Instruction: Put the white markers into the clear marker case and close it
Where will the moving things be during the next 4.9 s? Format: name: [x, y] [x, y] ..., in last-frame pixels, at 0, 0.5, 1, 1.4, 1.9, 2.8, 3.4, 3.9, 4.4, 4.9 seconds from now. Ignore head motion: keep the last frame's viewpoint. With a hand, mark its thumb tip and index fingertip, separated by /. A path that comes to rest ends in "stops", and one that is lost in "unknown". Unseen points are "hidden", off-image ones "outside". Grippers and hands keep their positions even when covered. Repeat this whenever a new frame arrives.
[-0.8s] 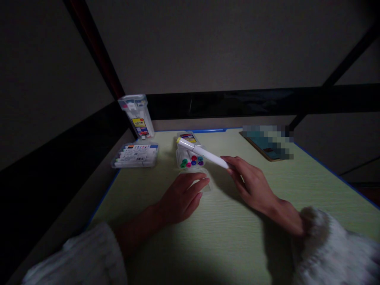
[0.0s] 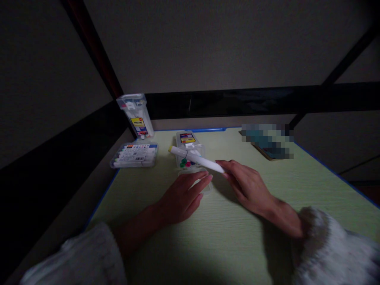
white marker with yellow ends: [199, 160] [197, 163] [196, 165] [196, 165] [195, 167] [199, 173] [201, 169] [199, 173] stops
left hand: [199, 194]/[214, 178] [200, 194]/[214, 178] [200, 194]/[213, 179] [200, 196]/[211, 178] [201, 194]/[209, 170] [201, 193]/[213, 173] [189, 177]/[184, 155] [190, 175]/[170, 150] [186, 170]/[176, 163] [183, 168]/[177, 164]
right hand: [224, 176]/[215, 168] [222, 177]/[211, 167] [222, 179]/[211, 170] [222, 180]/[211, 170] [218, 185]/[209, 172] [213, 183]/[211, 182] [217, 182]/[212, 179] [216, 186]/[212, 184] [216, 188]/[213, 186] [214, 189]/[212, 186]

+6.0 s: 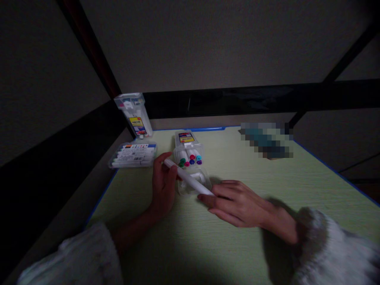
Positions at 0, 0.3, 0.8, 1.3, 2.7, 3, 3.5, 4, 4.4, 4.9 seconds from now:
left hand: [177, 165]/[172, 156] [179, 165]/[172, 156] [180, 165]/[174, 156] [182, 165]/[178, 154] [186, 168]/[182, 156] [186, 169]/[182, 156] [186, 169]/[182, 156] [186, 169]/[182, 156] [187, 169]/[180, 156] [186, 171]/[184, 153]
right hand: [211, 211]/[199, 200] [211, 224]/[198, 205] [209, 225]/[197, 206] [208, 229]/[198, 206] [206, 229]/[197, 207] [205, 229]/[197, 207] [205, 228]/[198, 207] stops

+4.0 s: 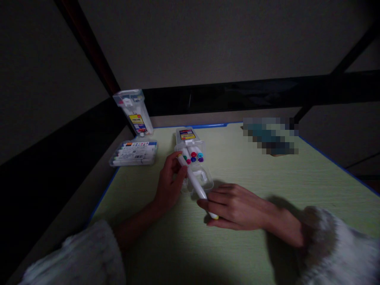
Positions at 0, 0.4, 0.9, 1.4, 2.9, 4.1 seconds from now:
white marker with yellow ends: [197, 184] [197, 182] [198, 181] [200, 179] stops
left hand: [186, 166]/[182, 154] [187, 167]/[180, 154] [187, 169]/[185, 150] [188, 173]/[190, 150] [193, 178]/[202, 162] [195, 183]/[206, 168]
right hand: [207, 225]/[199, 206] [206, 224]/[200, 205] [206, 224]/[200, 203] [206, 222]/[200, 201] [206, 216]/[198, 203] [210, 212]/[201, 199]

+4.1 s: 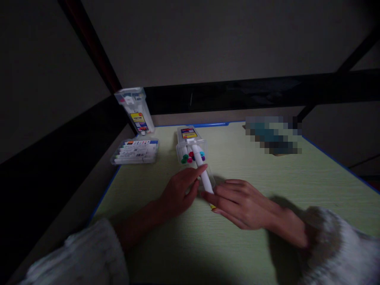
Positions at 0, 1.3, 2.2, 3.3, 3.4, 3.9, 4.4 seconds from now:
left hand: [198, 182]/[209, 167] [198, 183]/[209, 170] [200, 183]/[210, 172] [200, 185]/[211, 174] stops
right hand: [214, 211]/[204, 199] [213, 209]/[203, 197] [211, 204]/[202, 199] stops

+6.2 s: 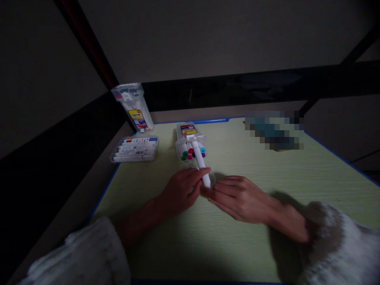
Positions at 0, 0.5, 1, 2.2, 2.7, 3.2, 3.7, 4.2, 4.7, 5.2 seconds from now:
left hand: [200, 181]/[211, 171] [201, 184]/[211, 171] [202, 187]/[212, 171] [202, 189]/[212, 171] [202, 188]/[212, 171] [202, 188]/[211, 172] [202, 188]/[212, 171] [202, 188]/[212, 172] [202, 188]/[212, 175] [200, 185]/[210, 173]

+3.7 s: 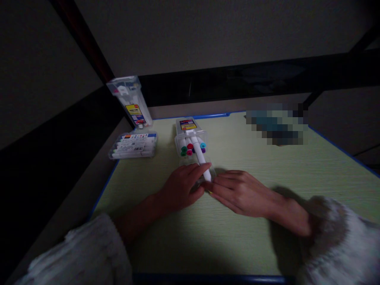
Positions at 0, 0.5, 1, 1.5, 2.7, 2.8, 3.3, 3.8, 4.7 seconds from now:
right hand: [211, 192]/[206, 189] [212, 193]/[206, 189] [212, 191]/[205, 188] [213, 190]/[205, 187] [212, 191]/[212, 193] stops

